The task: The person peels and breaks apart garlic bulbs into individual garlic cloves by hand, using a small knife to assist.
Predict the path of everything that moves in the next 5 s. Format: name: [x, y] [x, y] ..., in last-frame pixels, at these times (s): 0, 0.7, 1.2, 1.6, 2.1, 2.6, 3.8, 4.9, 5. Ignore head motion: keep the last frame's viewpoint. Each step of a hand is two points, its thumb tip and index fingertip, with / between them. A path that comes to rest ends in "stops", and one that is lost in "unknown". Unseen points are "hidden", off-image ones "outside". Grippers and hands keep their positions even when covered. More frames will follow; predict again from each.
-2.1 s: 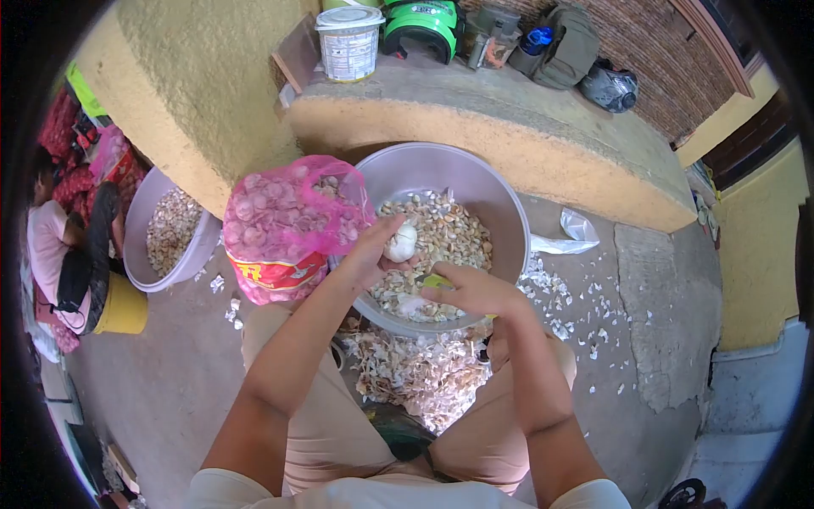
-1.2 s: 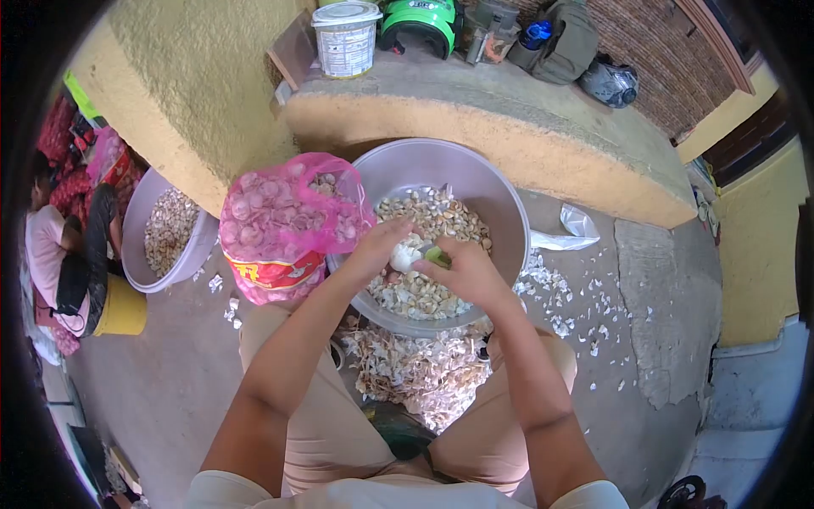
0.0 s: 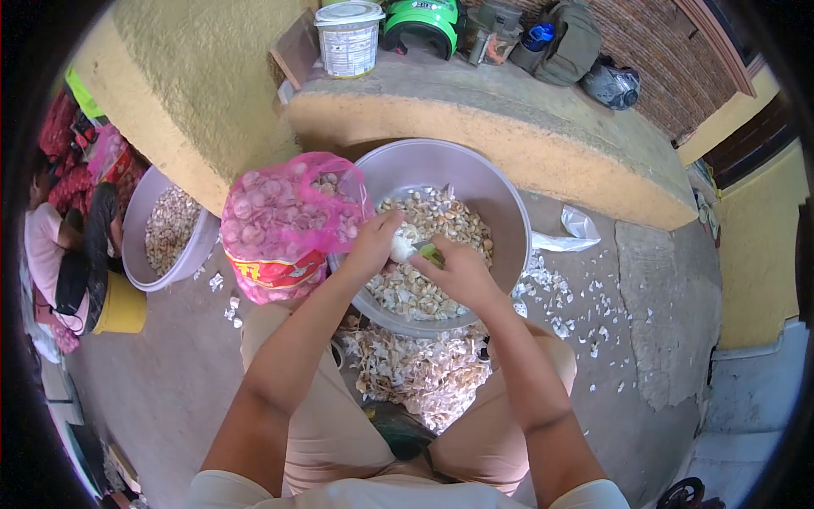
small yellow-green knife: [430, 253] [470, 297] [432, 245] [431, 249] [430, 256] [429, 257] [426, 255] [434, 241] [435, 242]
right hand: [415, 261]/[430, 250] [394, 308]/[416, 302] [416, 253]/[436, 253] [413, 253]/[427, 250] [411, 258]/[429, 263] [410, 258]/[432, 266] [405, 261]/[421, 262] [420, 248]/[433, 249] [419, 249]/[430, 251]

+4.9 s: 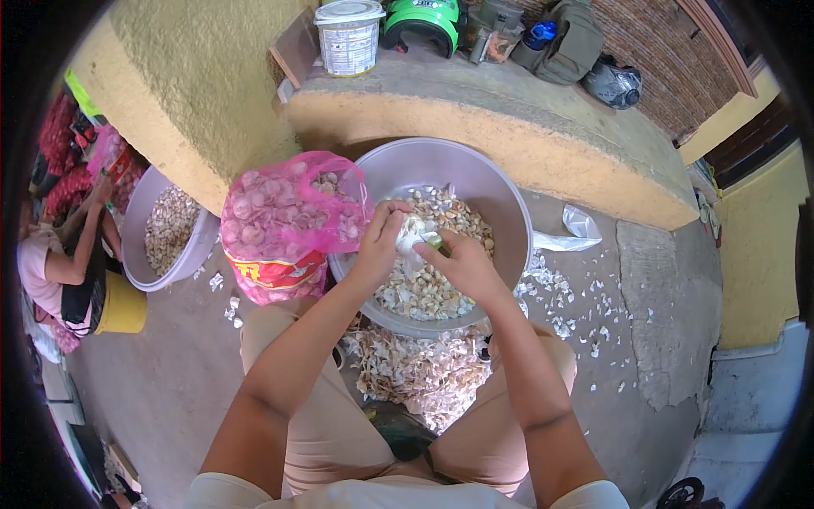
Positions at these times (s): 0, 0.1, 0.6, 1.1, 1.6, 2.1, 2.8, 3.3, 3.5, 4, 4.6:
white garlic bulb: [411, 235] [412, 235] [410, 236] [405, 223] [422, 246] [427, 242] [431, 246] [429, 246] [428, 251] [433, 256] [426, 229]
small yellow-green knife: [435, 242] [437, 243] [423, 269] [449, 253] [444, 299] [442, 287] [440, 296] [445, 290] [446, 293] [450, 296] [469, 288]
left hand: [397, 213]/[408, 213] [397, 214]/[408, 214] [390, 211]/[402, 212] [410, 223]/[405, 203] [434, 255]/[431, 223] [424, 249]/[413, 239] [422, 242]/[420, 241] [426, 255]/[413, 244] [430, 255]/[419, 248] [431, 251]/[429, 254] [422, 232]/[425, 222]
right hand: [421, 250]/[434, 250] [420, 251]/[431, 252] [404, 275]/[423, 271] [428, 255]/[438, 248] [432, 233]/[424, 242] [432, 234]/[427, 241] [436, 237]/[429, 238] [432, 239]/[429, 236] [436, 240]/[426, 245] [442, 243]/[428, 244] [443, 244]/[448, 238]

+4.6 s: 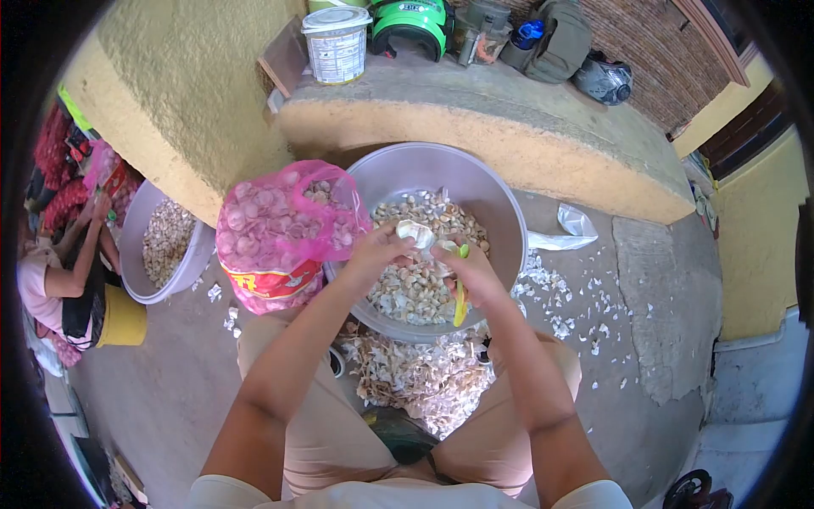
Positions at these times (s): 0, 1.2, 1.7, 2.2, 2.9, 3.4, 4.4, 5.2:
white garlic bulb: [416, 235] [447, 251] [450, 251] [454, 249] [468, 257] [481, 244] [482, 242] [449, 251]
small yellow-green knife: [460, 293] [465, 286] [473, 284] [473, 283] [488, 290] [494, 286] [492, 284] [466, 290]
left hand: [411, 239]/[415, 229] [421, 277]/[422, 269] [424, 263]/[429, 260] [405, 228]/[414, 236] [409, 246]/[408, 238] [414, 246]/[419, 244] [403, 248]/[416, 244] [434, 255]/[425, 265]
right hand: [433, 250]/[438, 243] [434, 266]/[438, 241] [443, 262]/[444, 246] [447, 262]/[447, 245] [460, 274]/[454, 249] [476, 253]/[472, 235] [475, 250]/[472, 231] [436, 265]/[443, 236]

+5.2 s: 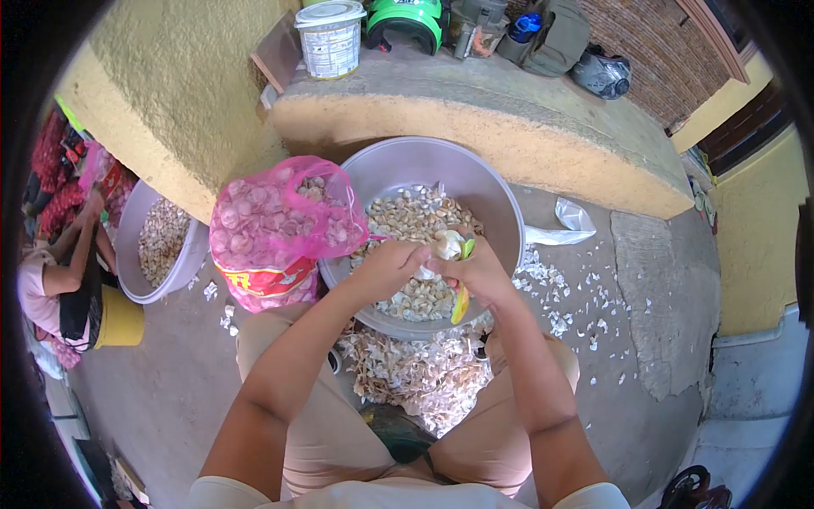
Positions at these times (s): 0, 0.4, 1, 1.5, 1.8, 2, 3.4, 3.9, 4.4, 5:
white garlic bulb: [444, 248] [447, 248] [448, 244] [445, 241] [450, 238] [450, 237] [426, 237] [427, 246] [432, 245] [470, 232]
small yellow-green knife: [462, 288] [463, 288] [462, 287] [455, 285] [467, 279] [466, 278] [464, 279] [441, 261] [456, 256] [480, 278]
left hand: [428, 252]/[419, 262] [426, 245]/[431, 271] [433, 249]/[430, 264] [425, 272]/[425, 240] [418, 274]/[426, 255] [425, 267]/[432, 257] [425, 244]/[419, 222] [423, 251]/[425, 232] [416, 246]/[428, 230] [419, 245]/[422, 230]
right hand: [430, 262]/[437, 232] [433, 264]/[437, 239] [435, 256]/[442, 245] [433, 254]/[439, 237] [440, 252]/[452, 226] [440, 254]/[451, 225] [428, 260]/[439, 237] [423, 268]/[433, 233] [434, 266]/[432, 229] [480, 227]/[462, 226]

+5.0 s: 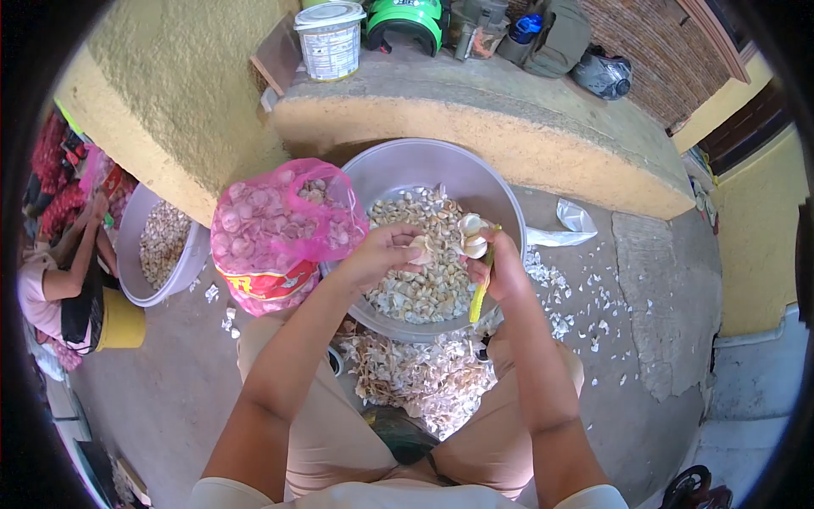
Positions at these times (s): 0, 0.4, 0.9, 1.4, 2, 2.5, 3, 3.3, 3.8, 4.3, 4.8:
white garlic bulb: [472, 237] [446, 256] [439, 254] [437, 273] [422, 252] [435, 251] [435, 245] [435, 242] [448, 230] [442, 237] [434, 247]
small yellow-green knife: [482, 282] [468, 293] [461, 294] [466, 293] [451, 283] [465, 281] [459, 280] [461, 279] [468, 272] [464, 265] [450, 256]
left hand: [421, 250]/[423, 235] [424, 247]/[423, 236] [420, 238]/[410, 227] [425, 250]/[425, 247] [411, 239]/[402, 236] [432, 239]/[432, 253] [425, 231]/[422, 257] [416, 220]/[420, 248] [426, 234]/[426, 254] [425, 232]/[424, 233] [425, 231]/[431, 250]
right hand: [482, 232]/[464, 231] [453, 248]/[445, 251] [445, 246]/[441, 253] [429, 261]/[425, 257] [420, 256]/[433, 259] [434, 249]/[448, 249] [430, 251]/[437, 253] [439, 239]/[437, 241] [446, 234]/[459, 224] [436, 252]/[454, 226] [421, 255]/[438, 233]

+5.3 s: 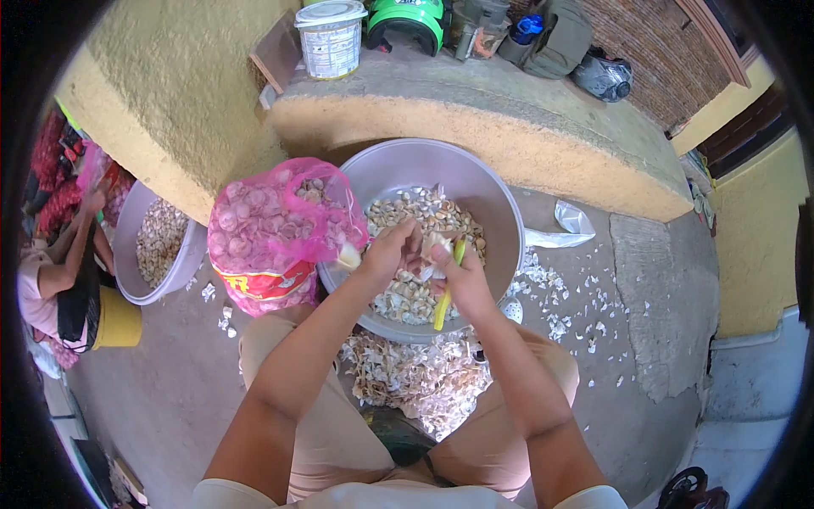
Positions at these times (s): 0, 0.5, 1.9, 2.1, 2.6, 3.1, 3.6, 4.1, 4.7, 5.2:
white garlic bulb: [434, 249] [435, 267] [442, 247] [452, 241] [433, 236] [431, 234] [430, 229] [437, 228] [435, 241] [439, 248]
small yellow-green knife: [448, 289] [451, 294] [449, 293] [457, 285] [456, 279] [453, 278] [439, 274] [439, 272] [453, 278] [450, 290]
left hand: [410, 218]/[412, 247] [432, 234]/[434, 251] [434, 248]/[420, 245] [418, 226]/[407, 229] [424, 229]/[432, 256] [422, 227]/[431, 251] [418, 226]/[439, 237] [428, 237]/[429, 255] [439, 252]/[429, 251] [437, 244]/[436, 257]
right hand: [440, 243]/[435, 243] [437, 243]/[435, 249] [452, 230]/[443, 246] [462, 222]/[453, 237] [428, 247]/[435, 226] [429, 243]/[436, 231] [432, 230]/[437, 233] [452, 212]/[444, 229] [441, 229]/[438, 241] [447, 229]/[438, 242]

